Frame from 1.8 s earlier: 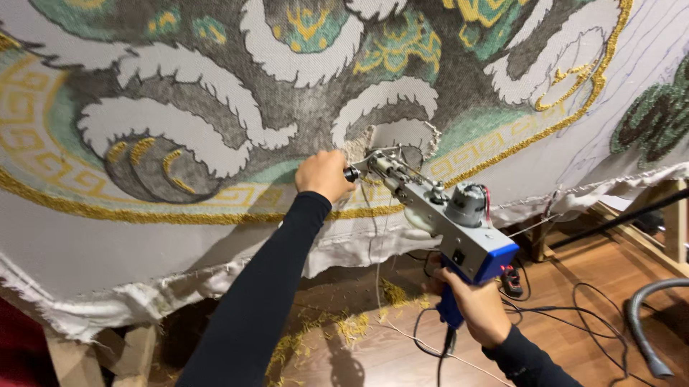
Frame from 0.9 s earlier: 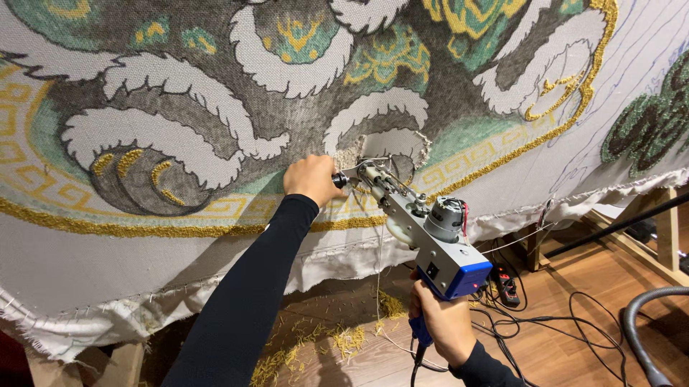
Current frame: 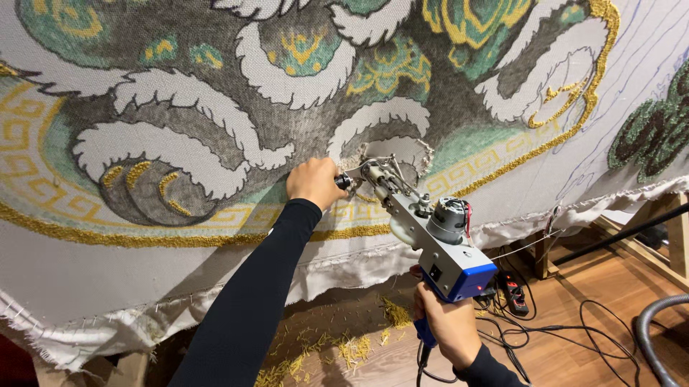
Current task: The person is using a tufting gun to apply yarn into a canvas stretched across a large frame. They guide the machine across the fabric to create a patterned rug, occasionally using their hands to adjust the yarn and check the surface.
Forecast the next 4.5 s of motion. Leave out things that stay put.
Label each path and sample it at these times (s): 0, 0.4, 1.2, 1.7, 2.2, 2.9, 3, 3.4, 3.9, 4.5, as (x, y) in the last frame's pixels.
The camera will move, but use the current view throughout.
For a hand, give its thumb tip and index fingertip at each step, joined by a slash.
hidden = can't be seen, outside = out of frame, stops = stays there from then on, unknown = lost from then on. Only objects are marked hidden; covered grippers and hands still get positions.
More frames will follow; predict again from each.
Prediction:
blue and silver tufting gun: (433, 239) (434, 237) (437, 229) (440, 229) (474, 223) (552, 246) (551, 244) (511, 247) (508, 243) (505, 243)
left hand: (348, 194)/(333, 178) (347, 190)/(333, 173) (348, 184)/(332, 175) (344, 181)/(335, 172) (385, 200)/(373, 210) (446, 225)/(444, 229) (443, 226)/(444, 222) (416, 243)/(420, 248) (411, 244)/(416, 247) (412, 249)/(408, 251)
right hand: (420, 288)/(415, 278) (420, 284)/(416, 281) (424, 277)/(424, 275) (426, 276)/(423, 273) (471, 280)/(464, 276) (557, 312)/(535, 284) (558, 312)/(530, 283) (523, 308)/(496, 286) (515, 302)/(490, 283) (511, 300)/(486, 283)

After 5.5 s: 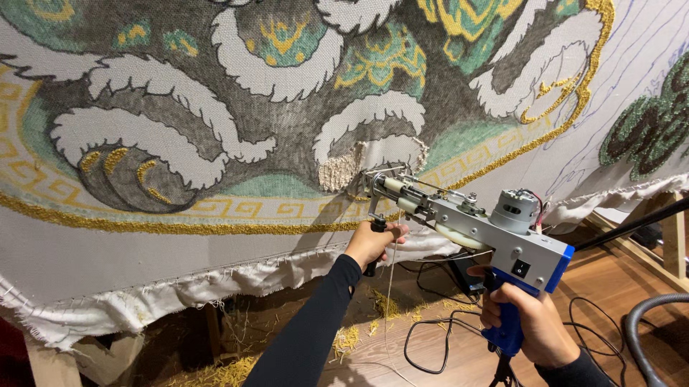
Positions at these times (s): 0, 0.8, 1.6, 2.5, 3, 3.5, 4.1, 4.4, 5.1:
blue and silver tufting gun: (492, 233) (497, 232) (480, 227) (450, 225) (436, 219) (438, 216) (442, 213) (444, 210) (446, 202)
left hand: (404, 230)/(399, 236) (407, 229)/(401, 237) (397, 224)/(391, 229) (382, 215)/(376, 218) (356, 204)/(347, 215) (358, 200)/(349, 209) (359, 193)/(349, 202) (359, 189)/(351, 197) (360, 181)/(354, 192)
right hand: (496, 293)/(471, 273) (502, 293)/(474, 273) (480, 275)/(476, 281) (447, 274)/(438, 269) (432, 269)/(426, 267) (433, 266)/(427, 264) (437, 264)/(430, 262) (436, 259)/(435, 263) (441, 252)/(434, 251)

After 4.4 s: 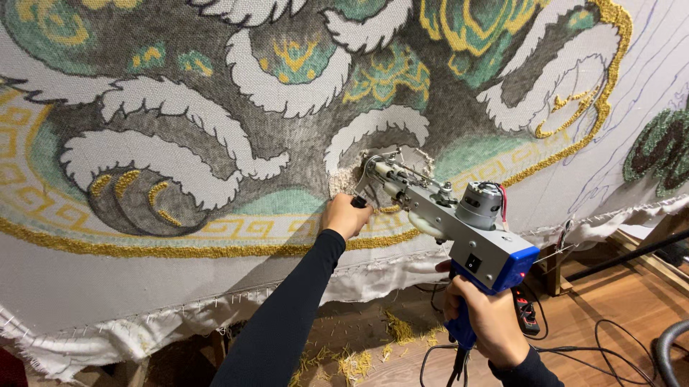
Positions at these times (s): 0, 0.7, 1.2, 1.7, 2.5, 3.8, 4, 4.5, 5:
blue and silver tufting gun: (459, 227) (461, 219) (497, 219) (556, 234) (531, 246) (486, 242) (484, 241) (480, 239) (462, 235)
left hand: (371, 207)/(363, 215) (372, 199)/(366, 210) (414, 206)/(401, 197) (440, 227)/(437, 233) (434, 244)/(429, 248) (406, 233)/(405, 237) (406, 235)/(402, 238) (395, 225)/(383, 236) (372, 220)/(364, 221)
right hand: (454, 279)/(453, 282) (458, 271)/(451, 270) (504, 278)/(482, 260) (575, 307)/(537, 279) (554, 310)/(517, 290) (484, 295)/(484, 305) (482, 297)/(469, 285) (476, 289)/(469, 292) (455, 288)/(450, 288)

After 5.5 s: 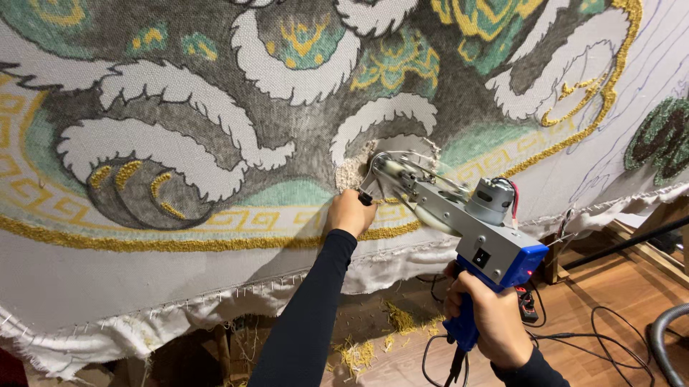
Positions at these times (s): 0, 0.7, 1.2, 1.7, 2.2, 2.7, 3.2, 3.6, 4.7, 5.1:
blue and silver tufting gun: (468, 223) (470, 220) (475, 213) (484, 214) (542, 226) (566, 235) (570, 241) (531, 240) (533, 240) (519, 235)
left hand: (374, 203)/(365, 204) (372, 199)/(362, 201) (373, 189)/(365, 189) (386, 190)/(370, 193) (443, 208)/(437, 198) (453, 213)/(457, 218) (449, 220)/(448, 218) (429, 235)/(429, 241) (427, 242)/(421, 246) (427, 233)/(414, 242)
right hand: (459, 275)/(450, 276) (455, 279)/(449, 276) (458, 271)/(452, 268) (471, 268)/(464, 274) (550, 290)/(532, 276) (583, 303)/(562, 293) (586, 312)/(554, 291) (544, 312)/(510, 290) (543, 308)/(507, 285) (524, 298)/(509, 292)

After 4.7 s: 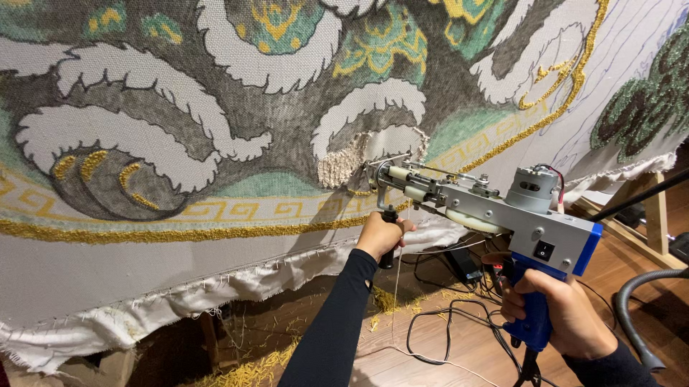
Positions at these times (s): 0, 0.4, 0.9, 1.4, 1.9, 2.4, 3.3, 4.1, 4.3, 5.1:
blue and silver tufting gun: (511, 219) (498, 214) (476, 214) (456, 221) (450, 208) (452, 208) (457, 197) (475, 195) (493, 194) (583, 217)
left hand: (409, 225)/(404, 230) (410, 217)/(396, 227) (394, 204)/(391, 215) (375, 200)/(362, 217) (368, 191)/(360, 207) (370, 190)/(360, 207) (367, 179)/(356, 192) (395, 177)/(383, 186) (407, 180)/(406, 183) (451, 215)/(456, 216)
right hand: (521, 284)/(487, 263) (504, 275)/(489, 270) (476, 271)/(460, 262) (450, 274)/(443, 268) (442, 262)/(435, 262) (443, 265)/(434, 262) (446, 255)/(436, 255) (469, 250)/(450, 238) (489, 254)/(466, 236) (596, 280)/(551, 262)

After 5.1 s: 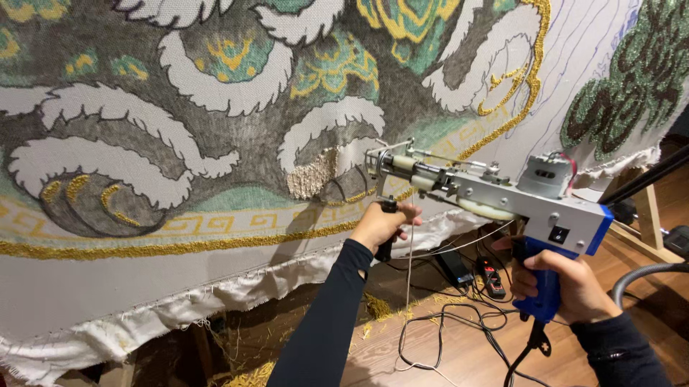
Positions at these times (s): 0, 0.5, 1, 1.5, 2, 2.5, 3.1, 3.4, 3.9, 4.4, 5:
blue and silver tufting gun: (522, 204) (481, 208) (469, 205) (469, 205) (471, 205) (453, 204) (420, 210) (418, 207) (413, 205) (412, 202) (415, 194)
left hand: (411, 211)/(416, 212) (389, 227)/(392, 228) (381, 225)/(383, 230) (384, 222)/(389, 223) (384, 223)/(388, 224) (377, 215)/(374, 221) (358, 208)/(359, 212) (350, 203)/(346, 210) (343, 199)/(338, 213) (344, 194)/(339, 209) (342, 185)/(334, 200)
right hand: (530, 260)/(495, 247) (492, 263)/(464, 248) (476, 257)/(452, 250) (480, 257)/(457, 250) (482, 258)/(456, 249) (455, 252)/(455, 256) (427, 259)/(426, 261) (422, 252)/(415, 253) (408, 252)/(403, 251) (406, 249)/(401, 247) (404, 239)/(402, 249)

